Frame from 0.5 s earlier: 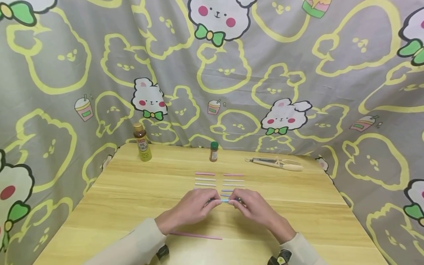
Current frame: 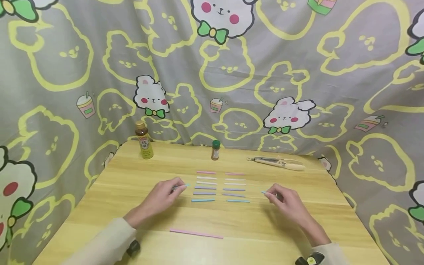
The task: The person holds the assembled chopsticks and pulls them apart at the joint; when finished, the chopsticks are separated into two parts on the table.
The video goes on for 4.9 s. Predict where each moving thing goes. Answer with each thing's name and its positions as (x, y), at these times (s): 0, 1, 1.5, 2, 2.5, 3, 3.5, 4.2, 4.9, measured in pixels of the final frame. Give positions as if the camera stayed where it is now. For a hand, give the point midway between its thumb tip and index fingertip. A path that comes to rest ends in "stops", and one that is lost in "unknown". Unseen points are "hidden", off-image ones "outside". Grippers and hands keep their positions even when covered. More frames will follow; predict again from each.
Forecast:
blue chopstick half: (180, 186) (203, 203) (203, 207) stops
blue chopstick half: (270, 194) (241, 206) (237, 210) stops
pink chopstick half: (184, 233) (184, 233) (184, 233) (184, 233) (184, 233) (184, 232) (188, 223) (209, 203) (203, 192)
pink chopstick half: (210, 236) (210, 236) (210, 236) (210, 236) (210, 236) (210, 236) (213, 226) (231, 206) (247, 195)
left hand: (188, 191) (205, 206) (205, 209) (204, 209) (203, 208) (195, 231) (197, 227) (216, 207) (202, 198)
right hand: (265, 197) (238, 209) (234, 212) (233, 211) (233, 212) (234, 211) (233, 209) (224, 209) (244, 200)

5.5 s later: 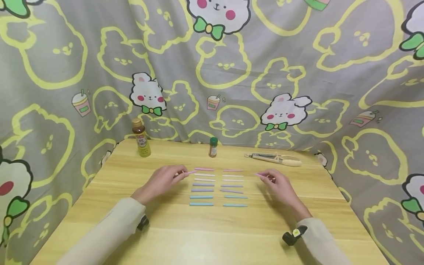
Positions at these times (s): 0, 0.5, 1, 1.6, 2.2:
pink chopstick half: (185, 173) (196, 166) (205, 163) stops
pink chopstick half: (264, 176) (250, 167) (234, 164) (231, 165) (231, 166)
left hand: (187, 177) (197, 167) (205, 164) stops
right hand: (260, 177) (248, 168) (233, 166) stops

